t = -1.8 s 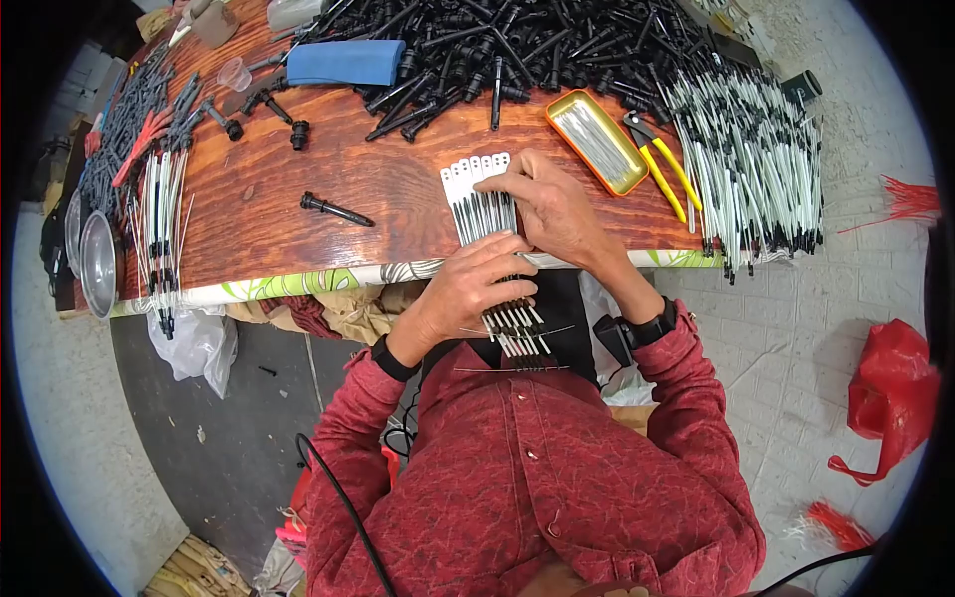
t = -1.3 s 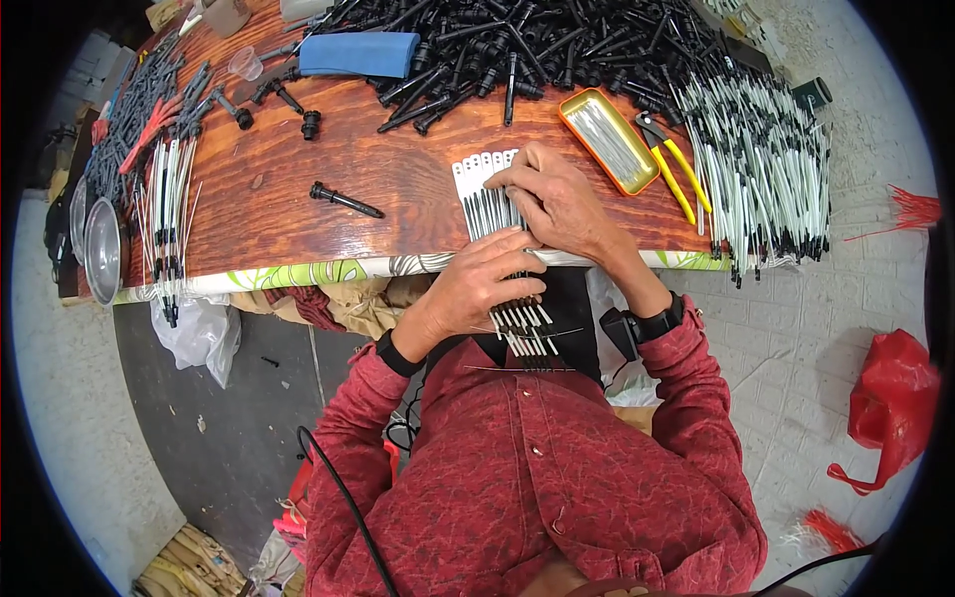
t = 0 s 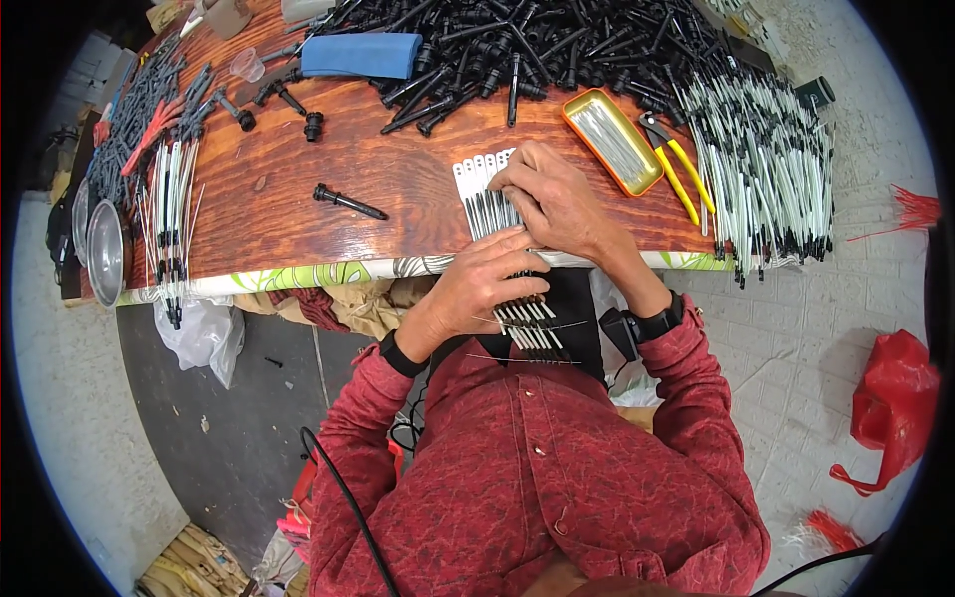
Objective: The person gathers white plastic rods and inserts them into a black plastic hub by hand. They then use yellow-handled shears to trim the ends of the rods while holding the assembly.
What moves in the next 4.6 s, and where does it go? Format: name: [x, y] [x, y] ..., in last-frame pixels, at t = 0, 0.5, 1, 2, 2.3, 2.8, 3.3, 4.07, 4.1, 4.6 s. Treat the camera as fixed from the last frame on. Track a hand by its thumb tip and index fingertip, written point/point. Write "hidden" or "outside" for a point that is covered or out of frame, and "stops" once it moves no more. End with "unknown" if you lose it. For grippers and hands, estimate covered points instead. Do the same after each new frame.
left hand: [524, 306]/[542, 288] [523, 308]/[542, 289] [505, 314]/[539, 288] [504, 316]/[541, 292] [517, 315]/[541, 288] [513, 308]/[541, 285] [514, 308]/[540, 288] [515, 323]/[542, 305] stops
right hand: [518, 190]/[504, 186] [516, 192]/[499, 186] [511, 195]/[492, 189] [506, 198]/[491, 192] [493, 196]/[481, 194] [549, 185]/[539, 174] [516, 183]/[503, 169] [494, 205]/[465, 202] [495, 203]/[469, 199] [530, 190]/[516, 180]

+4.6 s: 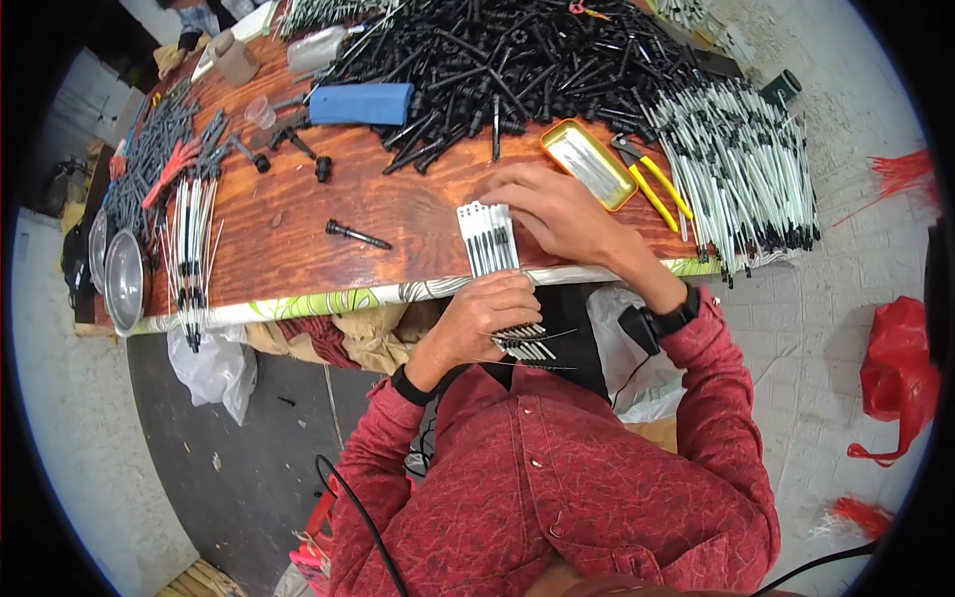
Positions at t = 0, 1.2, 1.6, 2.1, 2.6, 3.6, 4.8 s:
bundle of white rods with black tips: [498, 278] [579, 334] [575, 345] [567, 341] [574, 337] [577, 331] [576, 343]
left hand: [518, 341]/[538, 319] [575, 351]/[564, 282] [591, 304]/[596, 298] [570, 277]/[577, 279] [569, 281]/[581, 279] [529, 274]/[533, 264] [576, 288]/[584, 293]
right hand: [513, 215]/[500, 208] [582, 325]/[560, 325] [547, 339]/[536, 331] [572, 301]/[531, 312] [558, 304]/[536, 312] [566, 291]/[550, 300] [559, 306]/[539, 321]

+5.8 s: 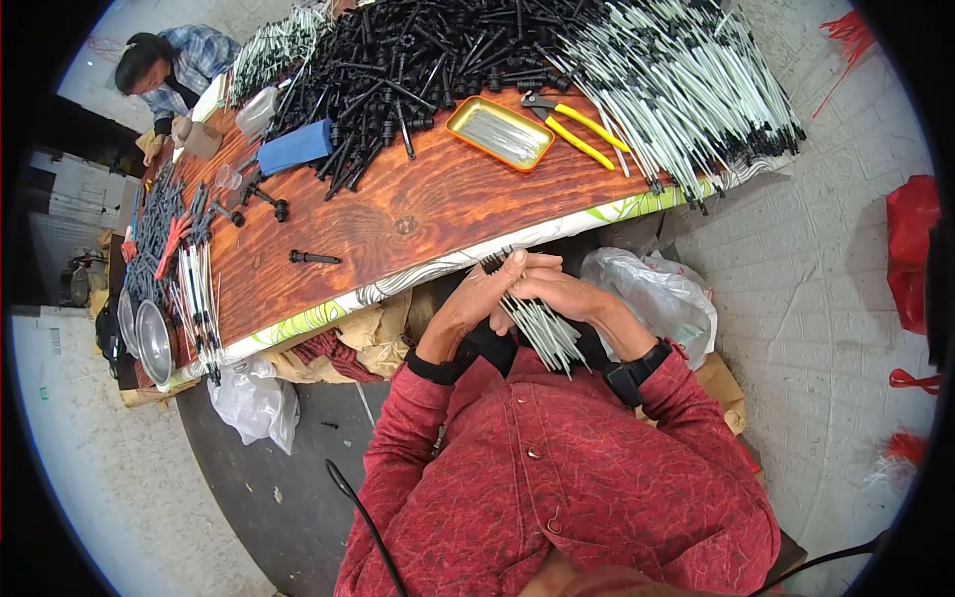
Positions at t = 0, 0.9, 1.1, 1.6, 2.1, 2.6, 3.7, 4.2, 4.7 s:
bundle of white rods with black tips: [533, 310] [536, 301] [534, 304] [530, 305] [534, 302] [554, 279] [551, 291] [475, 313] [462, 316]
black plastic hub with stem: hidden hidden hidden hidden hidden hidden [289, 187] [317, 153] [367, 176]
left hand: [521, 247]/[549, 268] [524, 240]/[540, 227] [523, 240]/[538, 231] [509, 225]/[539, 224] [527, 231]/[552, 235] [353, 179]/[345, 160] [267, 202]/[270, 185] [282, 177]/[290, 169] [354, 160]/[361, 155]
right hand: [513, 285]/[501, 312] [538, 269]/[507, 257] [521, 294]/[498, 268] [516, 279]/[497, 284] [516, 276]/[507, 288] [542, 240]/[529, 261] [534, 256]/[527, 273] [454, 289]/[450, 309] [441, 291]/[435, 306]

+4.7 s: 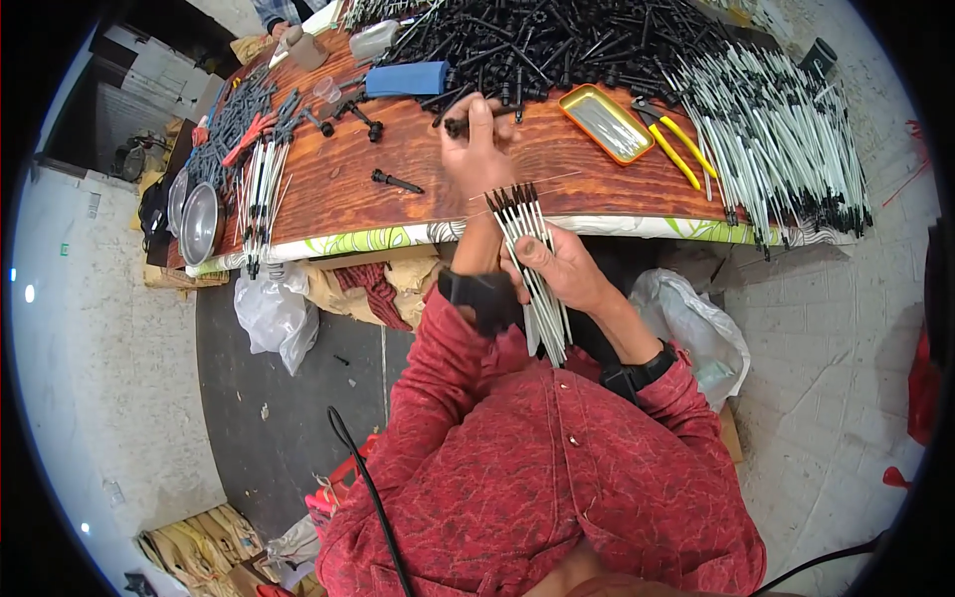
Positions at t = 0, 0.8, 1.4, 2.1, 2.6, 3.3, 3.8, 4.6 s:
bundle of white rods with black tips: [533, 272] [594, 256] [606, 261] [579, 272] [579, 297] [598, 249] [586, 206] [595, 201]
black plastic hub with stem: [480, 119] [535, 193] hidden hidden hidden hidden hidden hidden
left hand: [474, 101]/[479, 100] [531, 198]/[541, 177] [477, 143]/[468, 111] [567, 207]/[591, 214] [578, 222]/[596, 251] [548, 142]/[581, 162] [545, 122]/[575, 133] [514, 115]/[553, 117]
right hand: [523, 240]/[508, 257] [589, 219]/[569, 244] [590, 215]/[576, 233] [562, 230]/[548, 242] [561, 256]/[546, 266] [528, 360]/[527, 319] [497, 369]/[499, 329] [527, 366]/[491, 324]

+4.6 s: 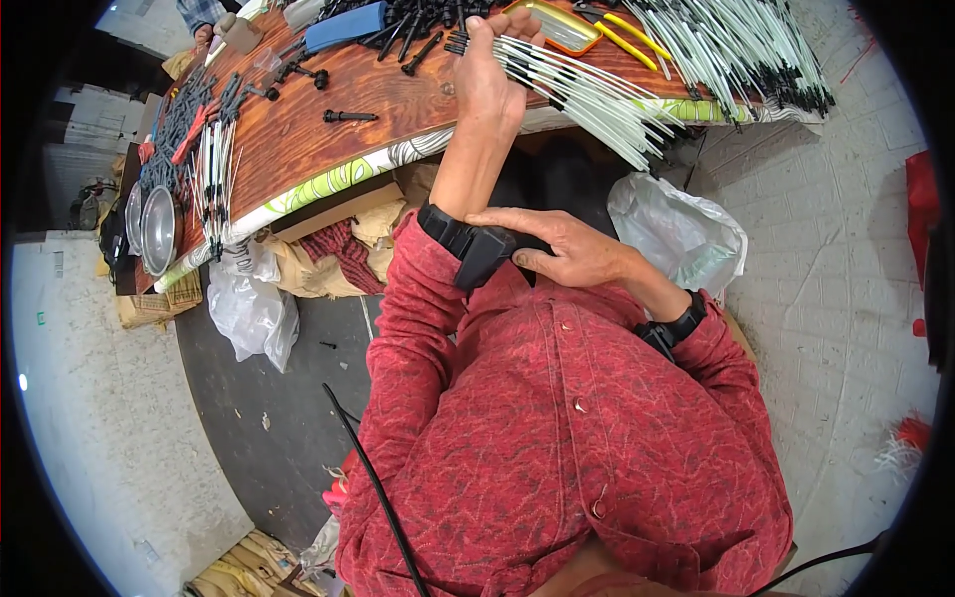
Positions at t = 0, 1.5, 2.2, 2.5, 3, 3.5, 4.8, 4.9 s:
bundle of white rods with black tips: [558, 90] [566, 186] [580, 195] [580, 189] [588, 192] [592, 173] [607, 170] [608, 171]
black plastic hub with stem: [422, 52] [422, 52] [422, 52] [422, 52] [426, 48] [516, 89] hidden hidden
left hand: [462, 21]/[501, 18] [564, 113]/[586, 145] [577, 125]/[596, 157] [578, 119]/[596, 146] [421, 61]/[417, 54] [517, 116]/[529, 109] [473, 27]/[473, 10] [471, 27]/[470, 10]
right hand: [523, 263]/[475, 220] [553, 166]/[532, 163] [555, 162]/[541, 170] [555, 158]/[545, 171] [573, 153]/[562, 172] [576, 140]/[559, 164] [599, 138]/[577, 158] [599, 138]/[576, 159]

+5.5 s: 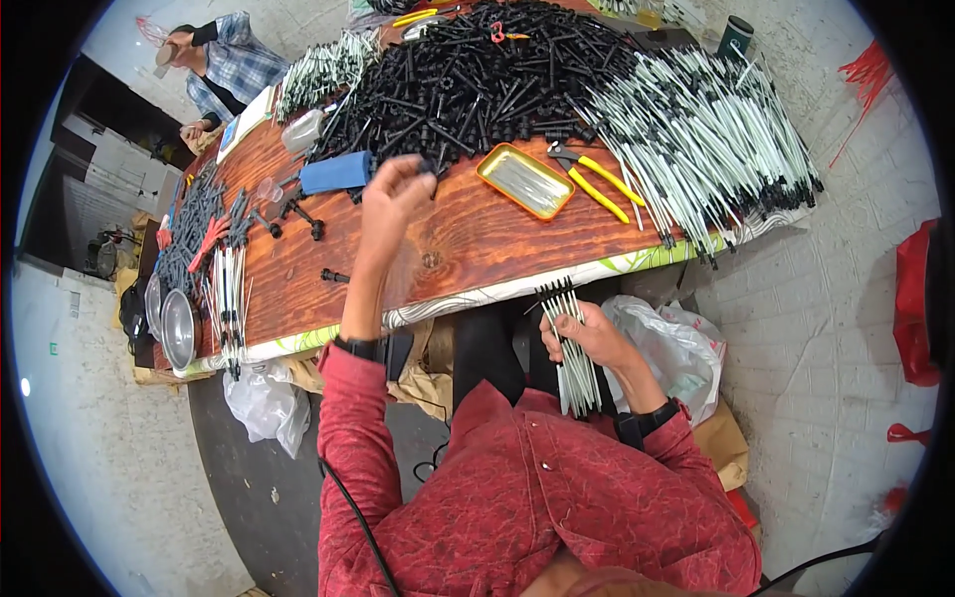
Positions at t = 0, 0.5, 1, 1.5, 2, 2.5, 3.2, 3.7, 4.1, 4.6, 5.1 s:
bundle of white rods with black tips: [571, 346] [561, 349] [558, 350] [557, 349] [559, 349] [556, 349] [553, 351] [511, 342] [526, 347] [536, 351] [538, 348]
black plastic hub with stem: [422, 169] [508, 303] [508, 294] [512, 296] [513, 296] [509, 298] [505, 299] [462, 294] [479, 298] [491, 299] [492, 295]
left hand: [429, 180]/[423, 166] [495, 308]/[511, 295] [500, 306]/[510, 278] [505, 306]/[514, 279] [508, 310]/[516, 281] [518, 320]/[510, 279] [517, 317]/[509, 278] [470, 310]/[462, 278] [485, 314]/[482, 282] [496, 317]/[493, 284] [500, 312]/[495, 283]
right hand: [559, 319]/[543, 331] [546, 325]/[532, 338] [545, 324]/[530, 337] [542, 321]/[525, 334] [543, 320]/[524, 330] [537, 322]/[523, 332] [527, 325]/[519, 329] [487, 322]/[478, 329] [498, 324]/[496, 327] [511, 326]/[519, 327] [515, 322]/[521, 322]

